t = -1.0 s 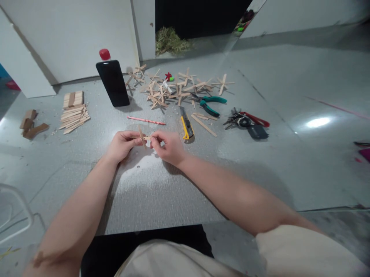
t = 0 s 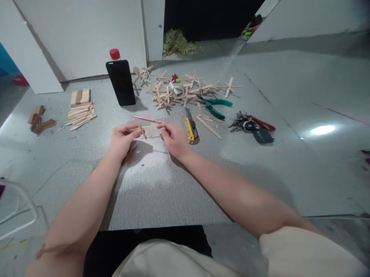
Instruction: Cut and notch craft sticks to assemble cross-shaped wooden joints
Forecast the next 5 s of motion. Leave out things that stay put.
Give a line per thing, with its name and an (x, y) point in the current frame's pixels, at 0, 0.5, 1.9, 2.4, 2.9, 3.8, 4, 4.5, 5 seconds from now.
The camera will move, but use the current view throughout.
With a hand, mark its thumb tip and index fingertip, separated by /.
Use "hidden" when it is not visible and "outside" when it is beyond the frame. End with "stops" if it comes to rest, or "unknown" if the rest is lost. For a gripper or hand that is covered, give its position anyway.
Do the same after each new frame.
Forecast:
wooden craft-stick cross joint: (147, 135) (141, 129) (149, 133) (149, 135) (150, 135) (151, 135) (150, 137) (150, 140) (151, 142)
left hand: (143, 130)/(140, 128) (135, 125)/(131, 127) (149, 137)/(148, 132) (148, 138)/(147, 134) (149, 138)/(148, 130) (149, 137)/(150, 130) (149, 142)/(148, 123) (151, 145)/(150, 121) (154, 147)/(153, 128)
right hand: (160, 131)/(154, 132) (159, 135)/(158, 136) (153, 137)/(153, 137) (153, 138)/(151, 139) (154, 139)/(153, 139) (152, 138)/(154, 136) (153, 137)/(154, 136) (151, 139)/(153, 138) (152, 141)/(154, 140)

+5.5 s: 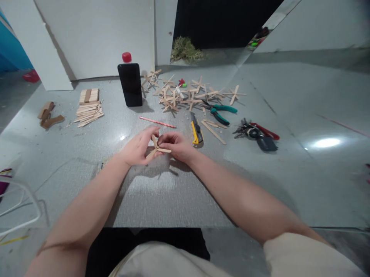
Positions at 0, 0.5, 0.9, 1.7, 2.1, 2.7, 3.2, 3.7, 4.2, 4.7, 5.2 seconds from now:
wooden craft-stick cross joint: (157, 149) (157, 150) (158, 151) (157, 147) (154, 143) (154, 141) (155, 140) (156, 140) (157, 143) (156, 143) (154, 138)
left hand: (161, 154)/(163, 131) (160, 154)/(158, 140) (163, 155)/(156, 144) (160, 152)/(160, 124) (158, 148)/(159, 124) (157, 144)/(159, 127) (158, 144)/(158, 126) (161, 147)/(157, 128) (162, 148)/(159, 140) (158, 145)/(160, 141) (153, 141)/(156, 135)
right hand: (158, 147)/(159, 145) (158, 148)/(159, 146) (159, 149)/(159, 147) (159, 144)/(160, 143) (157, 143)/(159, 141) (158, 142)/(160, 136) (157, 140)/(160, 136) (158, 140)/(161, 136) (158, 141)/(161, 137) (158, 142)/(161, 138) (156, 143)/(155, 135)

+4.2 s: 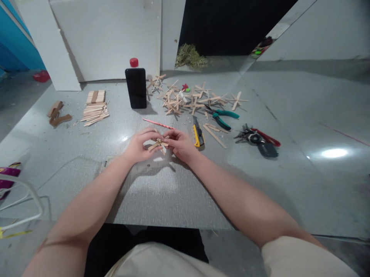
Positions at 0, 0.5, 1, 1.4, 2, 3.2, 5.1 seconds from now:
wooden craft-stick cross joint: (160, 144) (159, 143) (157, 139) (154, 136) (171, 121) (152, 110) (152, 110)
left hand: (164, 148)/(162, 140) (161, 146)/(163, 141) (157, 141)/(159, 135) (155, 136)/(153, 128) (140, 129)/(143, 121) (143, 132)/(147, 128) (107, 121)/(101, 118)
right hand: (161, 141)/(164, 138) (161, 142)/(164, 139) (159, 144)/(158, 136) (157, 147)/(155, 142) (172, 128)/(174, 123) (163, 132)/(165, 125) unknown

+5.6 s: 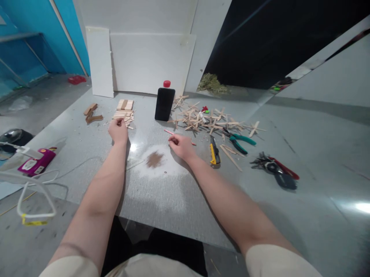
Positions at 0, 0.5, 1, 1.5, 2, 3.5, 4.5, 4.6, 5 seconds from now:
pink patterned pencil: (180, 137) (180, 137) (180, 137) (180, 137) (179, 137) (179, 130) (178, 156) (176, 164) (176, 167)
flat wooden craft stick: (121, 121) (143, 139) (158, 147) (165, 157) stops
left hand: (126, 119)/(122, 117) (145, 126)/(145, 126) (163, 136)/(160, 137) (162, 135)/(159, 136) (161, 139)/(158, 135) (208, 200)/(189, 193) (139, 162)/(132, 161) (138, 161)/(131, 161) (137, 161)/(128, 161)
right hand: (166, 142)/(167, 137) (164, 142)/(165, 140) (156, 151)/(158, 147) (162, 161)/(159, 151) (172, 137)/(173, 134) (174, 137)/(176, 137) (169, 154)/(168, 152) (166, 162)/(164, 156) (167, 172)/(167, 166)

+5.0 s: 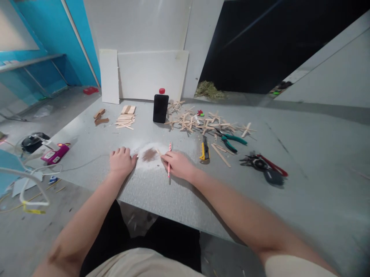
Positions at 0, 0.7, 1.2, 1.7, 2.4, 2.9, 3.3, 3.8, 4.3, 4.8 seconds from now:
pink patterned pencil: (169, 162) (169, 161) (169, 159) (170, 156) (171, 155) (176, 151) (176, 152) (176, 154) (181, 153) (179, 155)
clear plastic ruler: (136, 156) (139, 157) (146, 156) (163, 139) (161, 137) (164, 139) (163, 139) (163, 143) (166, 147) (167, 147)
left hand: (135, 155)/(128, 156) (133, 155)/(126, 156) (136, 155)/(137, 153) (153, 141)/(156, 140) (159, 146)/(160, 147) (162, 151)/(159, 150) (162, 148)/(160, 150) (161, 155)/(160, 154) (164, 164)/(168, 154) (166, 165)/(168, 154)
right hand: (161, 166)/(161, 161) (163, 164)/(163, 166) (167, 164)/(161, 165) (164, 162)/(160, 162) (166, 161)/(162, 159) (170, 155)/(167, 154) (168, 155)/(166, 154) (171, 157)/(168, 157) (177, 155)/(171, 155) (174, 156)/(169, 156)

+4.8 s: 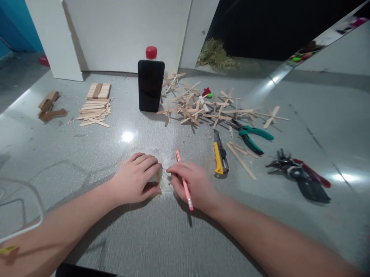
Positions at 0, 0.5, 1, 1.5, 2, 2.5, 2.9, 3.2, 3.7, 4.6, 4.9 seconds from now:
pink patterned pencil: (184, 179) (180, 187) (174, 194) (173, 182) (173, 182) (173, 181) (175, 184) (176, 183) (178, 180) (217, 183) (221, 183)
clear plastic ruler: (165, 177) (162, 179) (160, 179) (162, 187) (162, 188) (157, 188) (156, 189) (156, 186) stops
left hand: (162, 190)/(163, 169) (164, 205)/(162, 172) (164, 193)/(159, 172) (162, 194)/(158, 173) (162, 203)/(157, 175) (155, 199)/(154, 177) (159, 196)/(159, 176) (161, 194)/(161, 175) (162, 200)/(161, 178) (165, 204)/(163, 176) (164, 204)/(162, 178)
right hand: (174, 175)/(166, 177) (169, 181)/(165, 184) (162, 191)/(167, 200) (163, 184)/(158, 184) (165, 184)/(157, 182) (165, 185)/(156, 182) (163, 185)/(162, 187) (163, 185)/(161, 188) (166, 182)/(164, 184) (178, 168)/(179, 167) (176, 170)/(174, 177)

